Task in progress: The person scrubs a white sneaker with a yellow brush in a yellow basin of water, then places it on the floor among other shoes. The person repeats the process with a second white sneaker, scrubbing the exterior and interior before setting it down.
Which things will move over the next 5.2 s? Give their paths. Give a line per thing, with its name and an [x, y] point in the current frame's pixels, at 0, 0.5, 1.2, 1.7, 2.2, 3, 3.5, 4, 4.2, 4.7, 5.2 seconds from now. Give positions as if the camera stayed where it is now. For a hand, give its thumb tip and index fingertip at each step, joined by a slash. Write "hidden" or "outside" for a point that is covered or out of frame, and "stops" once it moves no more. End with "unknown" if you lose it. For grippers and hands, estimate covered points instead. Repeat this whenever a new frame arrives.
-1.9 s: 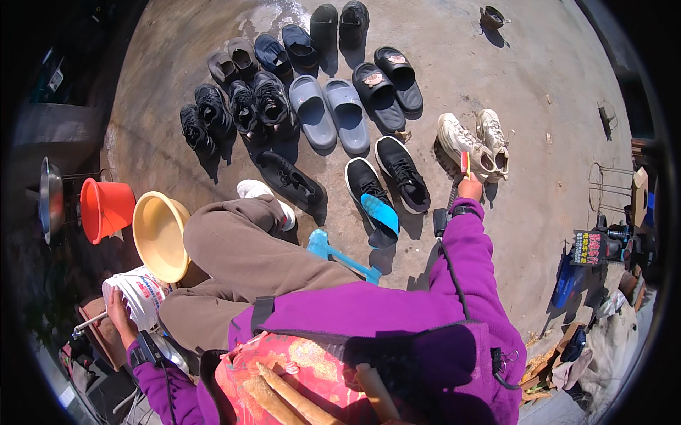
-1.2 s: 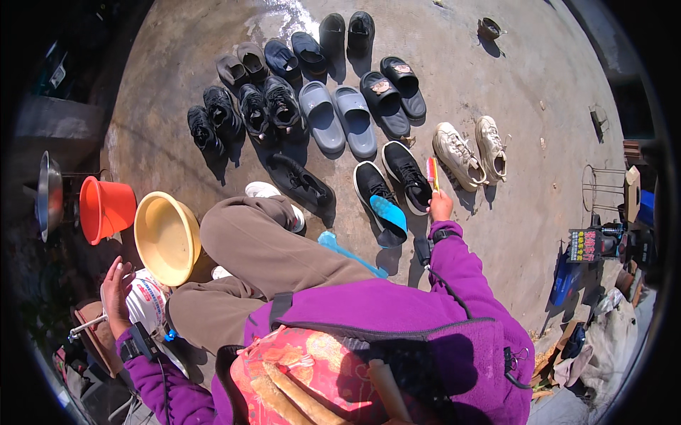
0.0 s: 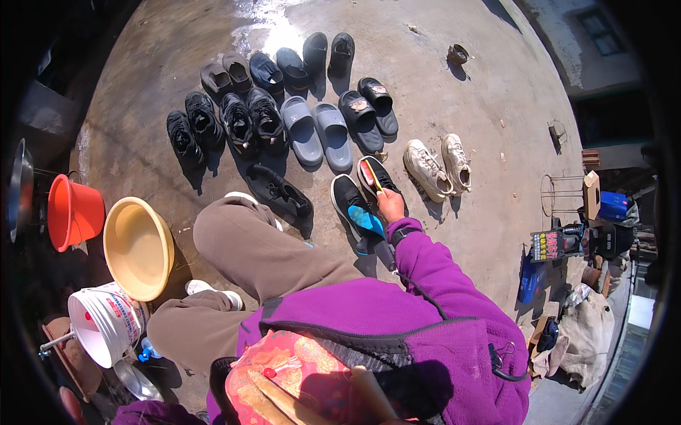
yellow scrub brush: [372, 177] [359, 175] [361, 184] [289, 165] [183, 142] [168, 168] [165, 173] [197, 150] [194, 166] [197, 140] [207, 157]
left hand: outside outside [90, 324]/[96, 315] [113, 272]/[123, 265] [117, 272]/[126, 263] [137, 254]/[147, 249] [134, 252]/[145, 247] [136, 251]/[147, 247] [137, 250]/[148, 246] [149, 248]/[158, 246] [169, 249]/[172, 248]
right hand: [378, 192]/[376, 193] [367, 190]/[365, 190] [372, 186]/[369, 191] [304, 179]/[302, 183] [199, 149]/[203, 148] [181, 172]/[185, 169] [183, 175]/[186, 172] [209, 151]/[213, 154] [208, 164]/[213, 167] [204, 150]/[206, 153] [216, 169]/[218, 168]

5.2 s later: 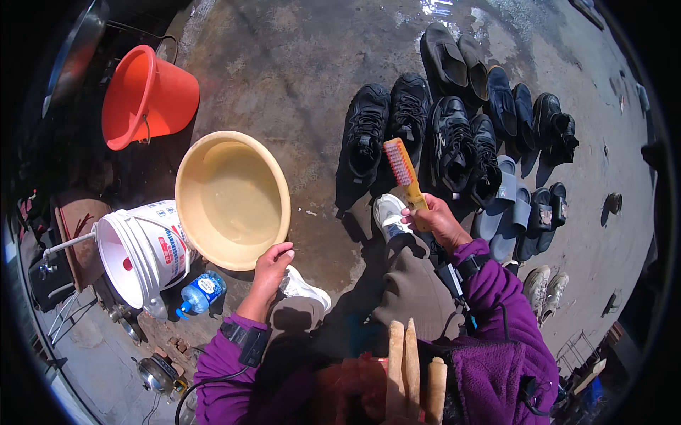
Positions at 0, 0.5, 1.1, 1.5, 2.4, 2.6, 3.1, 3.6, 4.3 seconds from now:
yellow scrub brush: [405, 175] [411, 176] [354, 139] [321, 196] [270, 244] [270, 247] [271, 250] [275, 247] [277, 251]
all-black lace-up shoe: [435, 237] [435, 237] [435, 237] [435, 237] [435, 237] [435, 237] [430, 248] [438, 271] [438, 271]
left hand: [291, 254]/[292, 246] [292, 252]/[292, 244] [321, 224]/[324, 215] [329, 206]/[333, 201] [278, 248]/[284, 248] [277, 251]/[283, 250] [278, 255]/[284, 254] [282, 252]/[286, 251] [285, 257]/[286, 255]
right hand: [413, 207]/[411, 199] [414, 212]/[411, 204] [369, 184]/[363, 182] [379, 228]/[363, 198] [474, 226]/[473, 214] [463, 244]/[463, 236] [451, 267]/[451, 262] [465, 319]/[469, 317] [462, 297]/[469, 295]

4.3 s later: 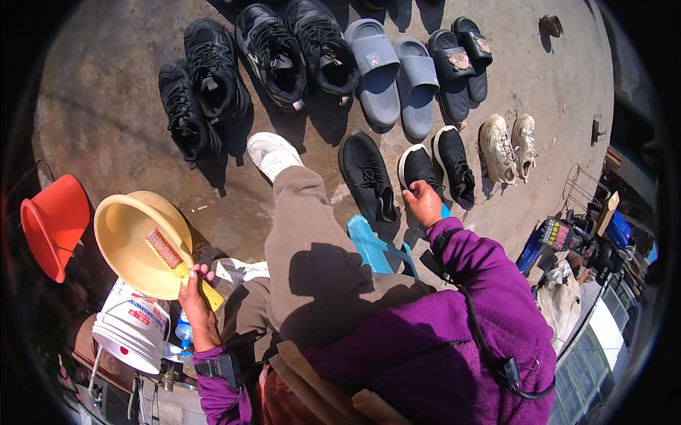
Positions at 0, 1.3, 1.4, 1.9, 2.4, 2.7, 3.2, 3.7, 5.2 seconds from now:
yellow scrub brush: [183, 269] [99, 271] [103, 281] [135, 336] [153, 333] [181, 309] [190, 283] [176, 250] [152, 231]
all-black lace-up shoe: [368, 176] [486, 251] [485, 240] stops
left hand: [191, 270]/[194, 266] [131, 294]/[134, 281] [137, 306]/[139, 292] [152, 348]/[150, 340] [164, 347]/[158, 336] [189, 328]/[186, 318] [197, 299]/[194, 290] [177, 278]/[177, 267] [151, 296]/[145, 289]
right hand: [406, 193]/[415, 186] [479, 249]/[480, 244] [478, 236]/[482, 230] [422, 217]/[422, 210] [441, 209]/[439, 203] [437, 219]/[435, 212] [450, 211]/[447, 203] [448, 213]/[445, 205] [426, 209]/[424, 199]

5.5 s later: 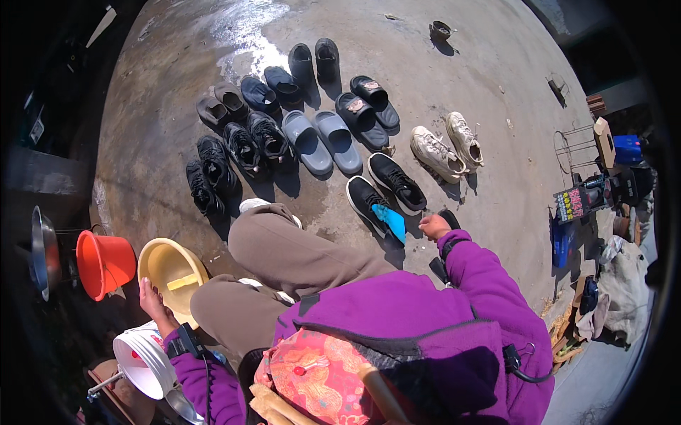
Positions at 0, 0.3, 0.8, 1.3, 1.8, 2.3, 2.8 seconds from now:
pair of all-black sneakers: [210, 176] [210, 176] [210, 176] [211, 177] [162, 242] [90, 300] [101, 225]
pair of black sneakers with white trim: [259, 143] [259, 143] [259, 143] [260, 143] [286, 151] [391, 156] [371, 91]
left hand: [145, 278]/[145, 275] [139, 254]/[139, 250] [197, 209]/[195, 213] [225, 188]/[218, 201] [161, 274]/[164, 280] [80, 317]/[85, 322] [89, 254]/[95, 261]
right hand: [419, 227]/[420, 225] [406, 230]/[406, 229] [282, 155]/[293, 148] [267, 163]/[283, 158] [309, 160]/[325, 156] [437, 200]/[448, 194] [393, 121]/[411, 121]

